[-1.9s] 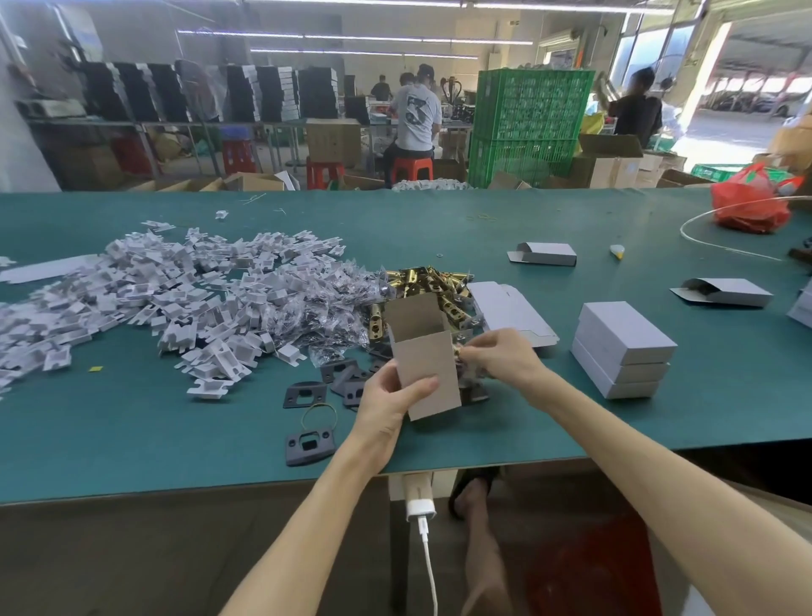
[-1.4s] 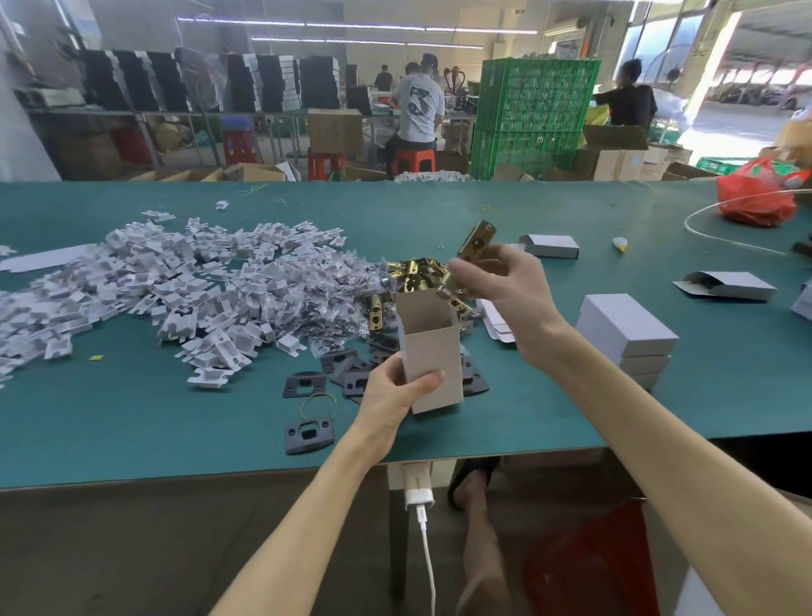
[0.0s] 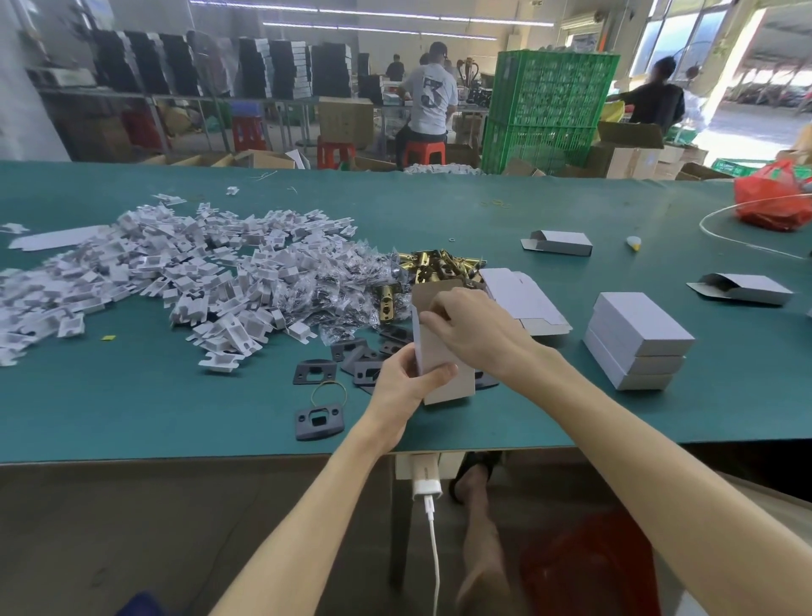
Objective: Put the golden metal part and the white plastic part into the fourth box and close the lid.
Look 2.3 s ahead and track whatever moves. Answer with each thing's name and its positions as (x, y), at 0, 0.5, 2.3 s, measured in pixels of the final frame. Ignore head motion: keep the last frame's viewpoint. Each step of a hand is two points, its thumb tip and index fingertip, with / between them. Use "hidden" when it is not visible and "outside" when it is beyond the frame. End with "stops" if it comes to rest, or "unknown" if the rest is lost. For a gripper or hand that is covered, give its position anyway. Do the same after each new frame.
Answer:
white cardboard box: (444, 358) (444, 332) (437, 338)
left hand: (454, 368)/(444, 354) (424, 373)/(424, 359) (439, 349)/(434, 345)
right hand: (425, 310)/(447, 331) (355, 348)/(359, 343) (390, 272)/(391, 255)

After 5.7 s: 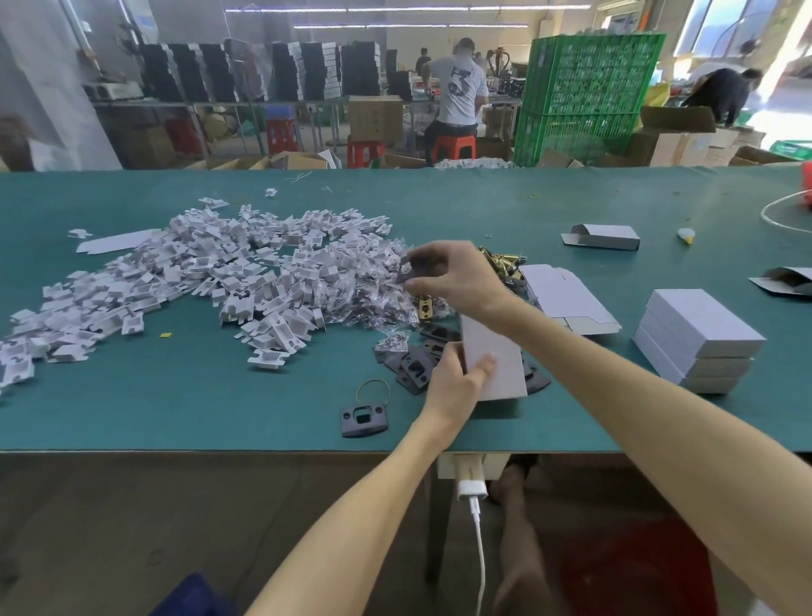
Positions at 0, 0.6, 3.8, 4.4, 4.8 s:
dark strike plate: (420, 268) (480, 282) hidden hidden hidden
small clear parts bag: (393, 342) (393, 342) (440, 274) (520, 307) hidden
right hand: (405, 286)/(409, 264) (475, 278)/(485, 281) (441, 264)/(437, 274) (505, 281)/(493, 278) (511, 286)/(488, 298)

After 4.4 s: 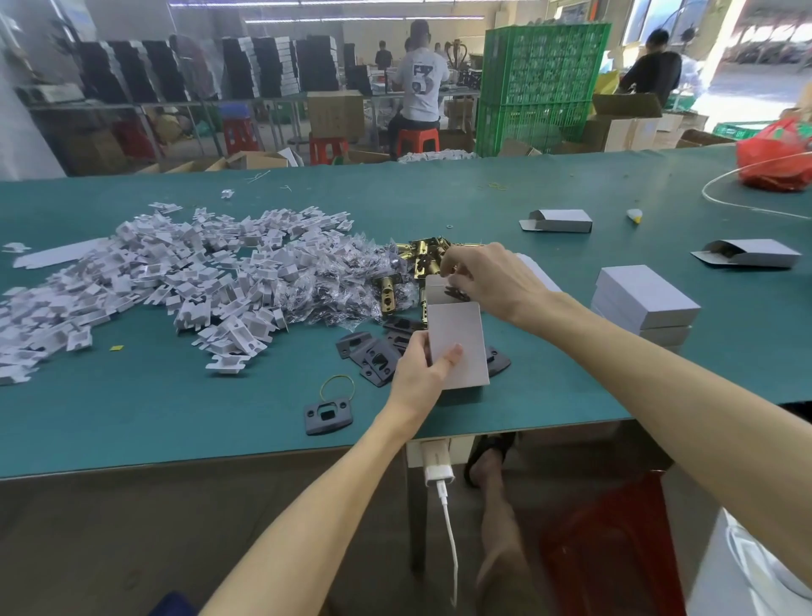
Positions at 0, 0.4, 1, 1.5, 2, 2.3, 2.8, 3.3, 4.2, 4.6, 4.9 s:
white cardboard box: (457, 338) (457, 339) (457, 342) (457, 338) (471, 364) (475, 383) (471, 382) (474, 352) (487, 356) stops
left hand: (457, 342)/(444, 336) (458, 342)/(445, 336) (460, 344)/(445, 337) (458, 341)/(445, 333) (451, 340)/(442, 310) (455, 342)/(462, 339) (450, 341)/(459, 335) (444, 333)/(444, 315) (466, 345)/(462, 316) (453, 341)/(458, 317) (458, 338)/(427, 285)
right hand: (458, 268)/(447, 266) (464, 272)/(444, 286) (440, 293)/(449, 302) (464, 322)/(474, 291) (477, 335)/(481, 312) (484, 333)/(474, 340) (474, 335)/(484, 331) (490, 330)/(486, 325) (506, 323)/(502, 333) (498, 325)/(496, 337) (497, 324)/(494, 340)

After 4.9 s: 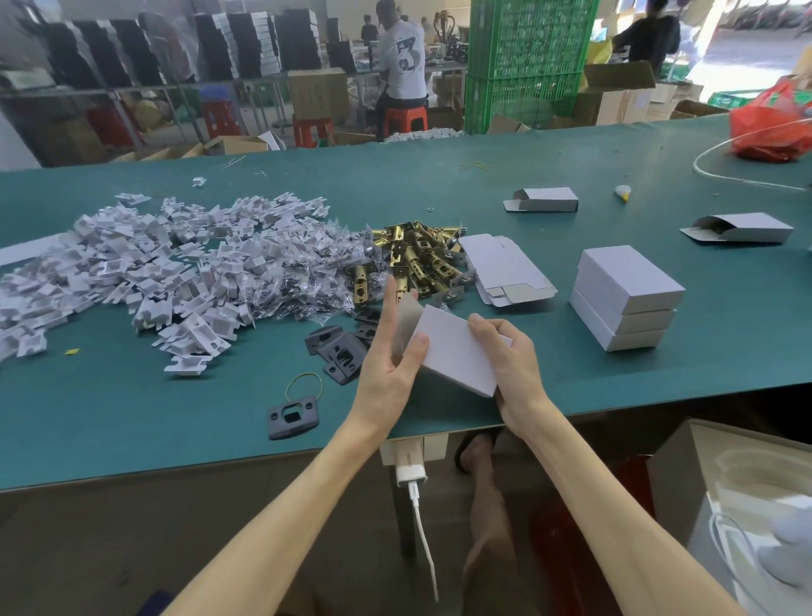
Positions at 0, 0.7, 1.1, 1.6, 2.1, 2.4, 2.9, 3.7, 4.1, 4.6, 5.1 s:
white cardboard box: (458, 349) (458, 355) (455, 357) (454, 359) (456, 359) (455, 356) (453, 357) (443, 354) (430, 359) (427, 357) (544, 266)
left hand: (427, 332)/(393, 275) (414, 328)/(423, 312) (421, 338)/(420, 309) (412, 327)/(420, 313) (412, 329)/(420, 316) (415, 330)/(421, 310) (417, 332)/(425, 309) (423, 341)/(412, 307) (400, 333)/(405, 319) (403, 332)/(410, 321) (399, 329)/(424, 332)
right hand: (470, 315)/(468, 332) (467, 316)/(470, 330) (461, 322)/(466, 332) (462, 320)/(465, 331) (464, 321)/(464, 331) (466, 318)/(466, 331) (463, 320)/(463, 335) (455, 316)/(463, 338) (414, 355)/(436, 322) (409, 377)/(440, 315) (523, 282)/(556, 234)

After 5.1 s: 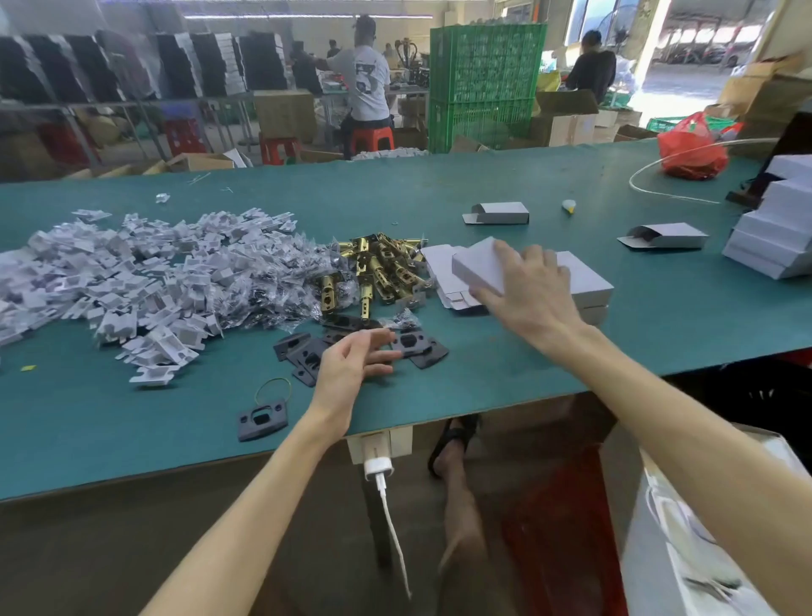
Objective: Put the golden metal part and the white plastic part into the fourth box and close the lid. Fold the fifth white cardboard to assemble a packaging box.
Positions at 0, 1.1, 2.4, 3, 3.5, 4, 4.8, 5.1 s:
white cardboard box: (488, 268) (574, 260) stops
white folding cardboard blank: (447, 272) (447, 264) (370, 327) (373, 324) (370, 322) (367, 321) (363, 323) (369, 332)
left hand: (363, 331)/(387, 333) (373, 342)/(393, 351) (367, 322)/(379, 320) (360, 332)/(366, 331) (343, 310)/(367, 313) (377, 326)/(392, 320) (372, 321)/(382, 320) (371, 333)/(373, 323)
right hand: (474, 284)/(501, 241) (437, 306)/(453, 268) (411, 341)/(398, 347) (444, 307)/(397, 327) (412, 349)/(406, 328) (408, 350)/(396, 331) (403, 342)/(391, 331) (415, 323)/(392, 325)

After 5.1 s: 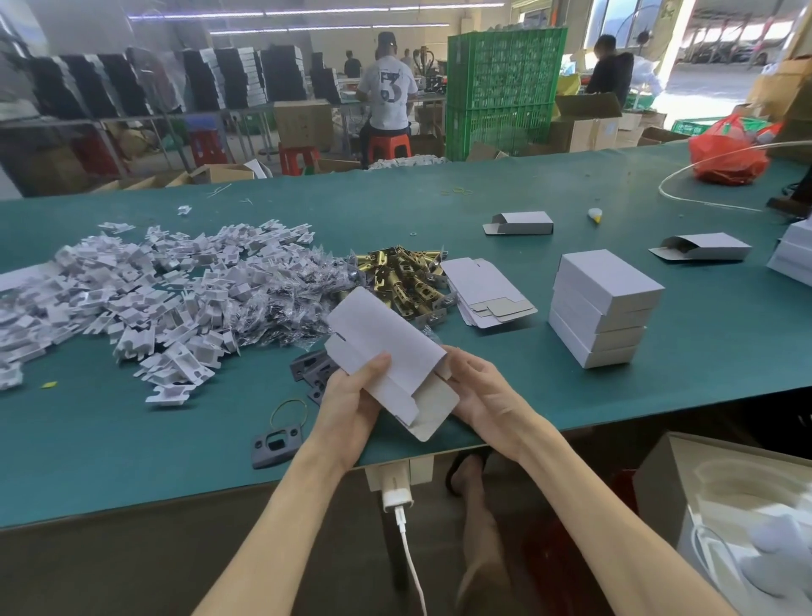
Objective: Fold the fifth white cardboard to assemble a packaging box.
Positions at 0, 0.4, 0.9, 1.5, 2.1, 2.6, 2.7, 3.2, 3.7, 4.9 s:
white folding cardboard blank: (390, 359) (396, 363) (412, 375) (417, 387) (418, 400) (421, 405) (423, 405) (422, 404) (426, 407) (435, 410)
left hand: (390, 356)/(393, 344) (377, 350)/(390, 351) (402, 361)/(399, 352) (407, 359)/(395, 340) (401, 360)/(380, 321) (400, 366)/(403, 343) (400, 366)/(401, 343) (402, 362)/(401, 341) (402, 367)/(400, 348) (413, 362)/(420, 355)
right hand: (438, 349)/(413, 348) (429, 355)/(413, 347) (435, 355)/(418, 373) (428, 351)/(429, 326) (427, 357)/(433, 329) (426, 361)/(422, 343) (426, 361)/(422, 344) (428, 359)/(424, 346) (428, 362)/(423, 352) (434, 357)/(433, 345)

